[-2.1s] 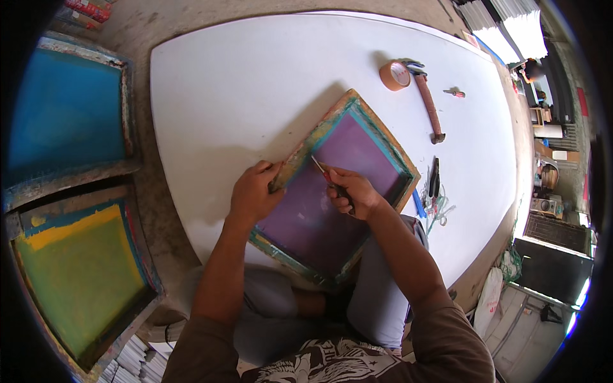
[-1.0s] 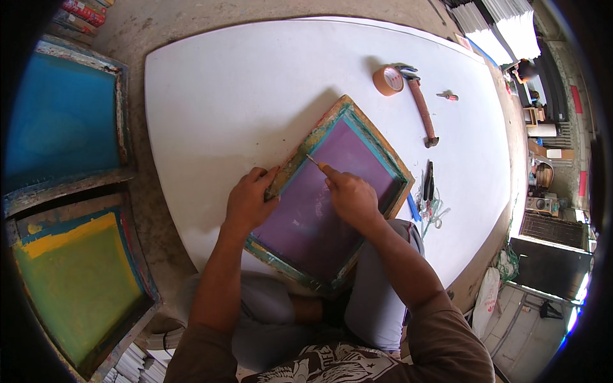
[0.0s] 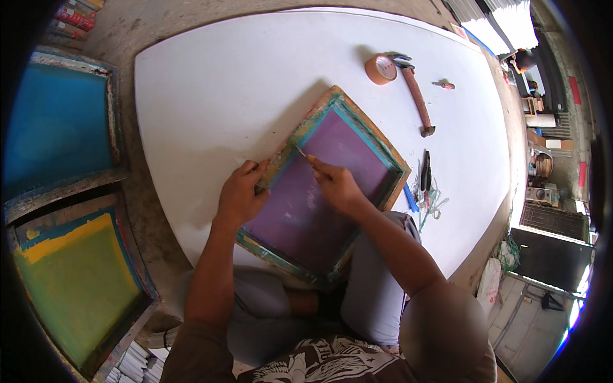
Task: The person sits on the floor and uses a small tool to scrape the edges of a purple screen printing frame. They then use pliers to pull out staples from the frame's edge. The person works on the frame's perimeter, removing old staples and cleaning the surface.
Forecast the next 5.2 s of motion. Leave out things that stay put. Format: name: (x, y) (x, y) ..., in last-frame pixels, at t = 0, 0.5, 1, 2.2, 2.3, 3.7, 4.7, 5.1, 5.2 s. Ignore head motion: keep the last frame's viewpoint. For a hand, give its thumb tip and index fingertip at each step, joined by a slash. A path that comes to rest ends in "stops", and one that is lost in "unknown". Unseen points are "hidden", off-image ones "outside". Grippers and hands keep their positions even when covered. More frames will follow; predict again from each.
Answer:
screwdriver with red-brown handle: (312, 161) (319, 167) (320, 154) (316, 154) (316, 154) (320, 149) (324, 160) (325, 146) (324, 147)
right hand: (317, 173)/(311, 155) (323, 166)/(314, 161) (329, 167)/(322, 152) (324, 169)/(318, 154) (323, 168)/(317, 154) (331, 169)/(322, 148) (328, 158)/(317, 154) (330, 157)/(324, 143) (330, 158)/(324, 143)

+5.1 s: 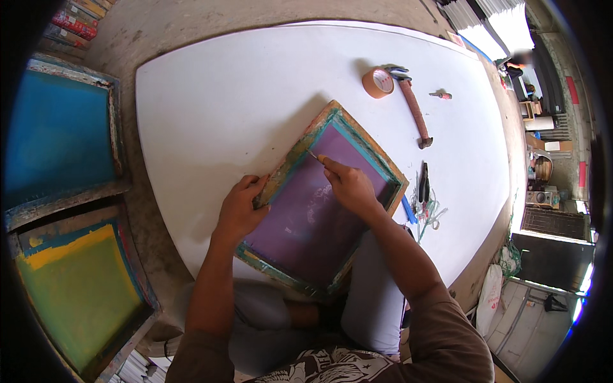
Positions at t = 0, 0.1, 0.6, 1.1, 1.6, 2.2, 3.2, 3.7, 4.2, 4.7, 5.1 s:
screwdriver with red-brown handle: (324, 162) (323, 162) (322, 161) (319, 162) (323, 162) (324, 158) (321, 155) (328, 164) (331, 153) (325, 149) (325, 152)
right hand: (329, 172)/(323, 159) (329, 173)/(323, 159) (330, 176)/(324, 159) (326, 183)/(322, 160) (324, 171)/(319, 158) (331, 169)/(325, 155) (332, 169)/(324, 155) (330, 166)/(324, 157) (336, 163)/(329, 150) (338, 164)/(329, 148) (330, 163)/(326, 148)

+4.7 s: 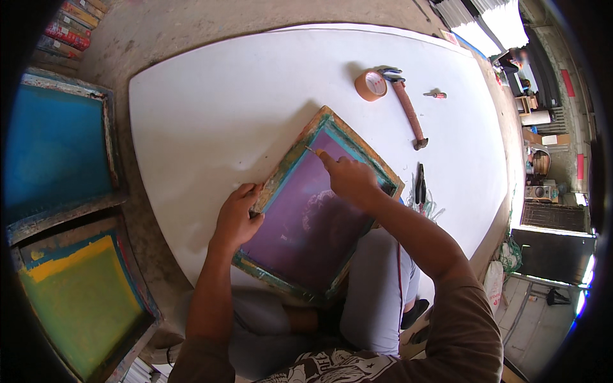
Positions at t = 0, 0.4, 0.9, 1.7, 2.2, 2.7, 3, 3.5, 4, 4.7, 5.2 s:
screwdriver with red-brown handle: (320, 155) (320, 157) (327, 154) (327, 153) (332, 154) (327, 147) (327, 147) (330, 150) (331, 148) (328, 143) (327, 142)
right hand: (333, 170)/(324, 153) (325, 169)/(321, 154) (333, 163)/(328, 150) (330, 160)/(324, 146) (333, 161)/(328, 148) (337, 159)/(328, 147) (335, 156)/(327, 145) (331, 157)/(323, 144) (334, 157)/(329, 143) stops

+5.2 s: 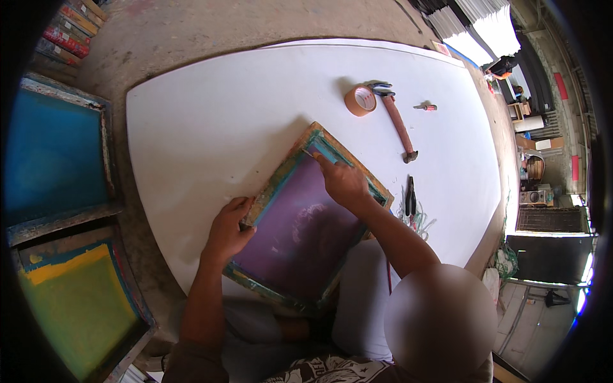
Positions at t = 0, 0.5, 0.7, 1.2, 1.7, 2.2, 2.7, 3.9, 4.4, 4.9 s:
screwdriver with red-brown handle: (317, 157) (318, 157) (322, 161) (322, 169) (323, 157) (320, 155) (325, 159) (326, 155) (322, 153) (323, 162)

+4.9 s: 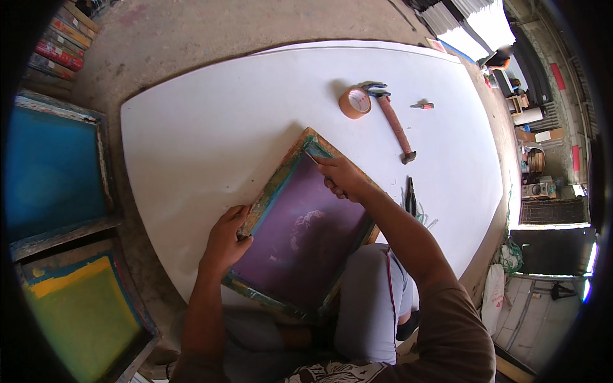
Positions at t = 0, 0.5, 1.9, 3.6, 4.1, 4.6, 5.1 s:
screwdriver with red-brown handle: (321, 167) (328, 157) (332, 159) (333, 158) (331, 152) (326, 150) (330, 164)
right hand: (323, 170)/(316, 160) (330, 166)/(327, 154) (334, 162)/(328, 154) (333, 159)/(331, 151) (334, 158)/(329, 150) (332, 159)/(325, 153) (327, 155)/(320, 156)

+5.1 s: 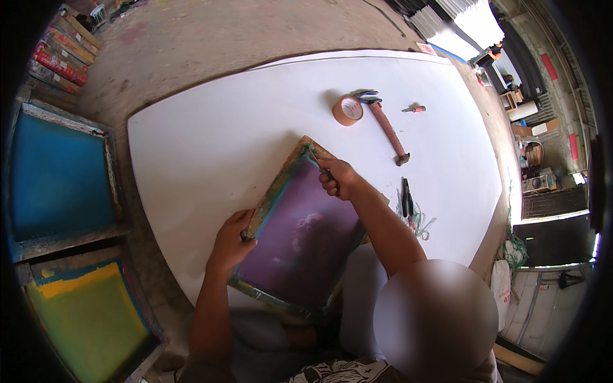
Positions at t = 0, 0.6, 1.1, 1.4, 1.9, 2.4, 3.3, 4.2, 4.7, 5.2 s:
purple screen printing frame: (306, 230) (305, 227) (304, 224) (300, 222) (306, 232) (304, 229) (279, 201) stops
screwdriver with red-brown handle: (323, 169) (300, 206) (320, 235) (334, 248) (371, 248) (381, 216) (381, 179) (380, 186) stops
left hand: (255, 243)/(250, 209) (255, 231)/(251, 201) (248, 223)/(237, 196) (246, 229)/(228, 203) (278, 264)/(260, 246) (318, 297)/(306, 288) (293, 276)/(282, 263) (295, 270)/(283, 256) stops
right hand: (319, 161)/(313, 163) (295, 207)/(301, 194) (313, 238)/(314, 236) (326, 246)/(326, 241) (358, 247)/(360, 244) (372, 222)/(373, 213) (368, 193)/(370, 184) (331, 295)/(327, 290) (337, 287)/(334, 284) (334, 288)/(332, 285)

